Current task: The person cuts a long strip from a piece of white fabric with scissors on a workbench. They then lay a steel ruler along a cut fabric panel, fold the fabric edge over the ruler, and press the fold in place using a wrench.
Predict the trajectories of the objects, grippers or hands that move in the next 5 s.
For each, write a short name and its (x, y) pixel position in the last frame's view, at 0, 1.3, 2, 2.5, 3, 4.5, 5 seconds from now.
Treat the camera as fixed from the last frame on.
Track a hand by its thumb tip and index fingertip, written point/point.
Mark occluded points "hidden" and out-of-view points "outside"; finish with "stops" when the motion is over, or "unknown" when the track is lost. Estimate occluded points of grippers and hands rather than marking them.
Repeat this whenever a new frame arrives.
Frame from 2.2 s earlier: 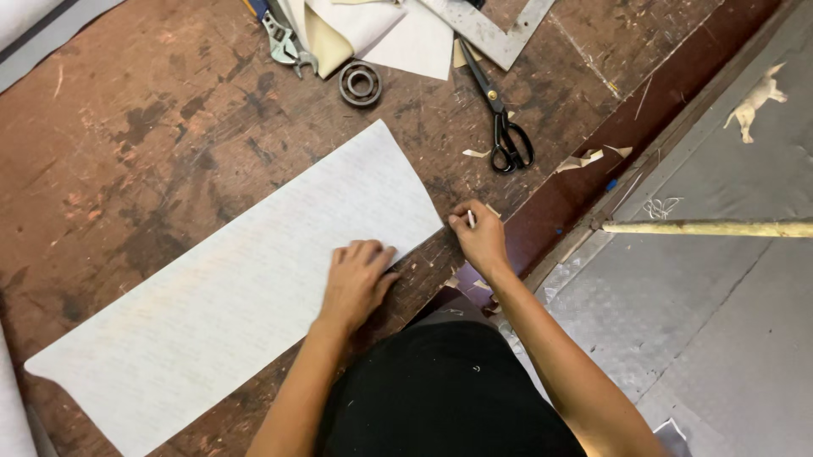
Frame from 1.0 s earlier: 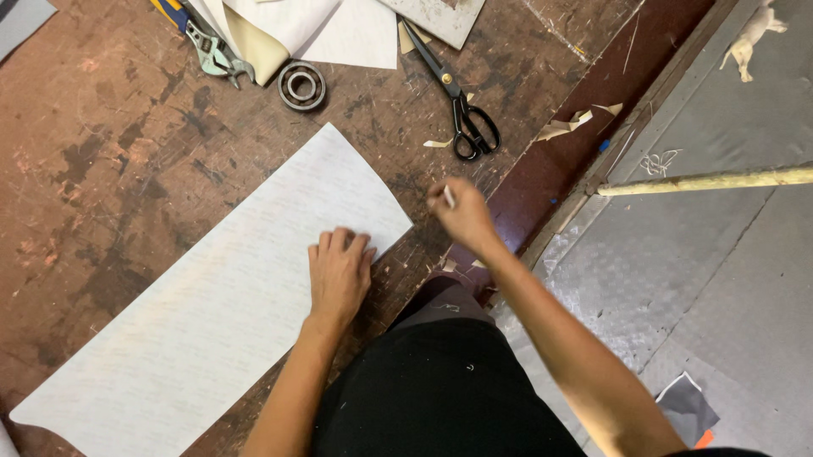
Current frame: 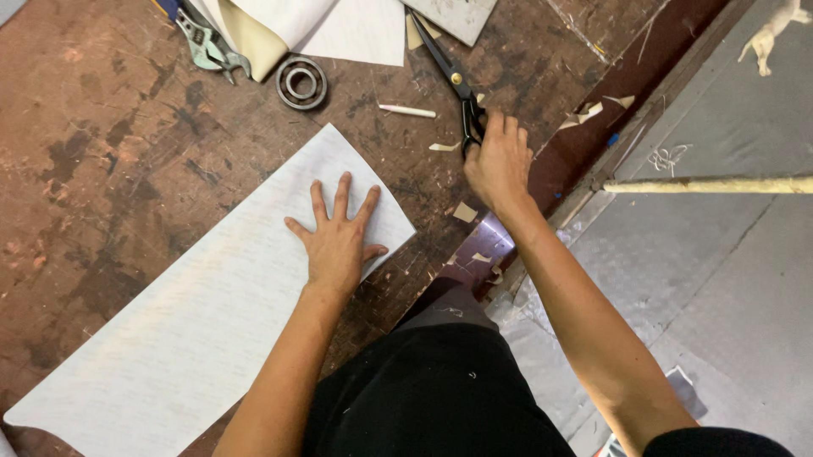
white and gray fabric panel: (222, 305) (209, 322) (200, 324) (197, 326) (193, 328) (185, 346) (32, 348)
black tailor scissors: (461, 88) (448, 298) (443, 298) (442, 299) (438, 294) (416, 198) (416, 198)
left hand: (384, 256)/(376, 191) (373, 274)/(378, 207) (366, 276)/(370, 209) unknown
right hand: (475, 147)/(488, 112) (466, 348)/(455, 332) (454, 343)/(444, 324) (453, 346)/(442, 328) (446, 336)/(436, 317) (289, 184)/(255, 153) (230, 170)/(208, 153)

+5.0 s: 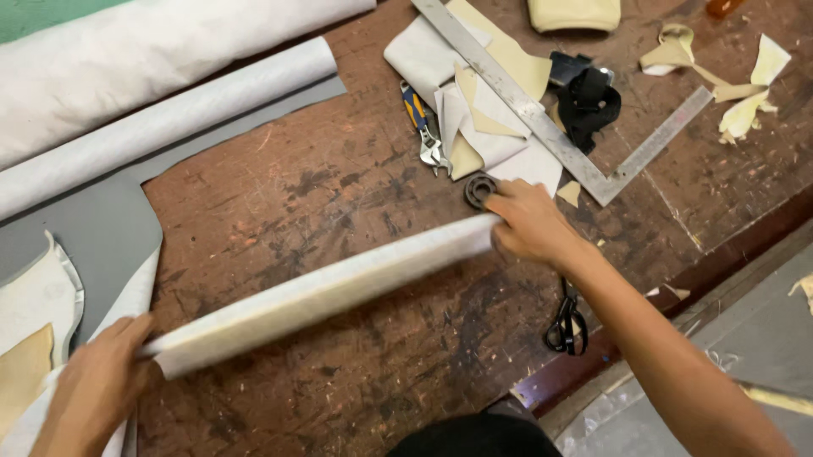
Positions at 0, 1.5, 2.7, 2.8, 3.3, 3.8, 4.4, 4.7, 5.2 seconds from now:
white and gray fabric panel: (324, 292) (342, 341) (326, 350) (328, 346) (360, 332) (337, 337) (313, 349) (321, 353) (340, 340)
left hand: (147, 374)/(147, 335) (165, 446)/(149, 447) (362, 346)/(344, 321) (444, 351)/(437, 315) (360, 329)/(335, 300) (240, 312)/(214, 298) (226, 319)/(212, 313) (232, 326)/(216, 315) (410, 320)/(406, 296)
right hand: (505, 226)/(495, 212) (507, 335)/(517, 328) (455, 352)/(457, 319) (458, 352)/(461, 318) (472, 342)/(474, 308) (453, 350)/(458, 308) (481, 351)/(489, 326) (491, 356)/(500, 334) (498, 355)/(509, 335)

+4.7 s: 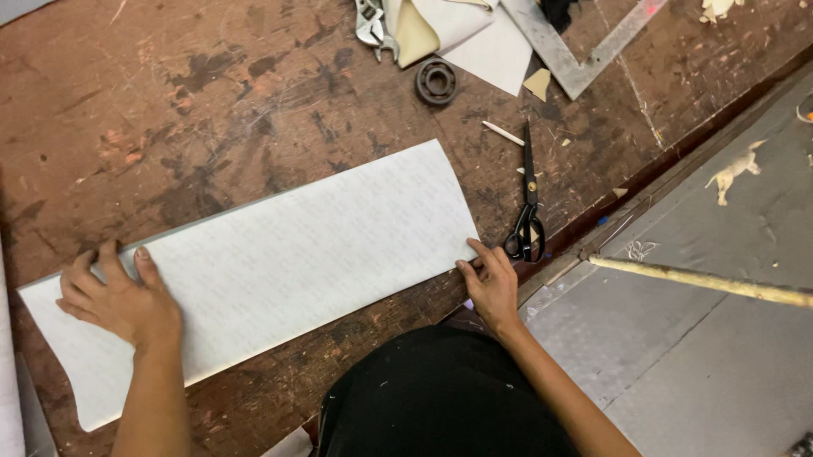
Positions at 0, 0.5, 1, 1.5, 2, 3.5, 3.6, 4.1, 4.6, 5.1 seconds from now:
white and gray fabric panel: (267, 279) (288, 263) (342, 248) (362, 240) (370, 235) (359, 240) (354, 237) (341, 253) (314, 251) (286, 266)
left hand: (143, 257)/(117, 246) (369, 234)/(362, 206) (477, 247)/(471, 188) (480, 241)/(468, 179) (459, 190)/(458, 146) (460, 192)/(453, 150) (460, 190)/(455, 148) (456, 197)/(450, 163) (267, 278)/(229, 261) (145, 356)/(92, 358)
right hand: (459, 265)/(469, 241) (466, 263)/(477, 241) (487, 278)/(489, 247) (491, 282)/(491, 250) (492, 280)/(492, 249) (499, 274)/(496, 246) (500, 272)/(494, 246) (498, 277)/(494, 247) (487, 279)/(483, 249) (477, 287)/(474, 252)

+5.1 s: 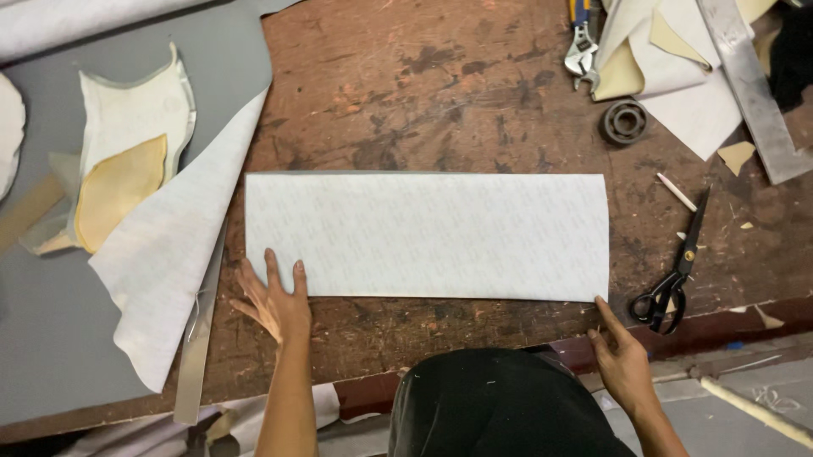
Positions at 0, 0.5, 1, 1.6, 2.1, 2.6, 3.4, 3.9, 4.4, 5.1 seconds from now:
white and gray fabric panel: (426, 236) (396, 249) (404, 243) (444, 239) (443, 233) (442, 244) (429, 242) stops
black tailor scissors: (685, 263) (685, 263) (685, 263) (669, 270) (617, 324) (525, 369) (530, 366) (533, 369) (573, 417) (542, 399)
left hand: (301, 260)/(267, 245) (320, 256)/(283, 237) (570, 311)/(607, 306) (568, 302)/(608, 307) (555, 302)/(603, 308) (550, 302)/(598, 311) stops
right hand: (591, 334)/(601, 298) (586, 340)/(597, 305) (589, 341)/(604, 310) (654, 315)/(695, 302) (600, 372)/(601, 360) (505, 408)/(505, 393) (503, 398)/(509, 384) (512, 401)/(509, 388) (546, 447)/(540, 428) (519, 438)/(513, 418)

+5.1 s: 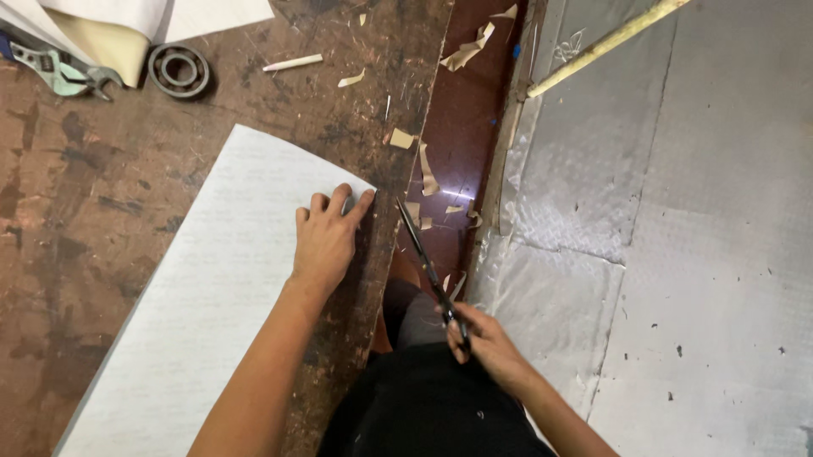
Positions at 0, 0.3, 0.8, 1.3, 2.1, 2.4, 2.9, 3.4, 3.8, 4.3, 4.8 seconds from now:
white and gray fabric panel: (197, 330) (201, 331) (201, 329) (198, 332) (202, 326) (197, 317) (189, 319) (212, 354) (197, 344) (194, 347) (175, 336)
black tailor scissors: (432, 277) (417, 268) (414, 263) (415, 261) (431, 106) (376, 2) outside stops
left hand: (344, 223)/(369, 189) (343, 225)/(369, 191) (341, 224)/(367, 189) (341, 224)/(366, 189) (224, 237)/(188, 214) (205, 233)/(198, 227) (195, 237)/(190, 221) (241, 262)/(231, 247) (247, 238)/(230, 233) (281, 186)/(296, 194) (247, 178)/(248, 185)
right hand: (450, 321)/(438, 312) (435, 312)/(423, 301) (425, 312)/(422, 289) (429, 308)/(424, 290) (450, 161)/(453, 137) (403, 58)/(404, 32) (320, 93)/(309, 80) (282, 121)/(266, 105) (325, 164)/(283, 152) (300, 189)/(264, 169) (228, 142)/(234, 153)

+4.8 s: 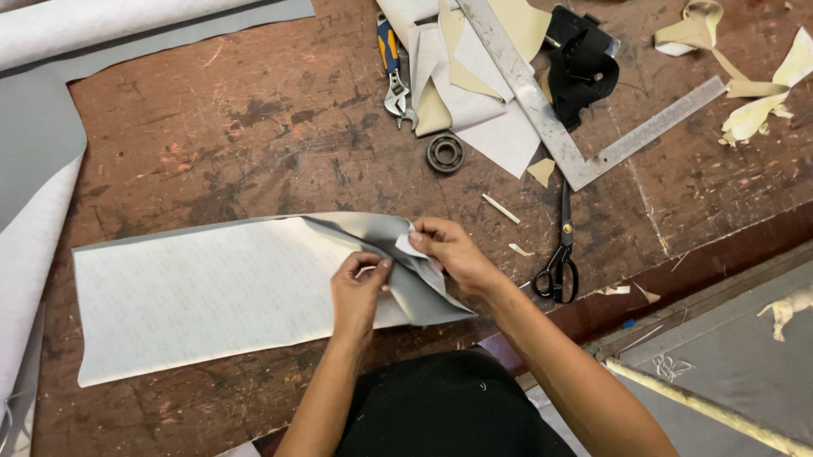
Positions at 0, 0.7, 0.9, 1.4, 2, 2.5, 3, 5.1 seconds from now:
white and gray fabric panel: (260, 292) (326, 254) (327, 256) (313, 260) (318, 267) (571, 260) (353, 214) outside
left hand: (392, 258)/(387, 257) (282, 367)/(245, 333) (288, 363)/(240, 350) (255, 323)/(226, 299) (311, 329)/(257, 220) (458, 277)/(471, 254) (379, 203)/(382, 179) unknown
right hand: (408, 237)/(404, 243) (478, 274)/(474, 274) (488, 279)/(478, 274) (435, 237)/(432, 215) (420, 337)/(416, 325) (775, 157)/(716, 151) (485, 209)/(480, 201) (378, 29)/(370, 21)

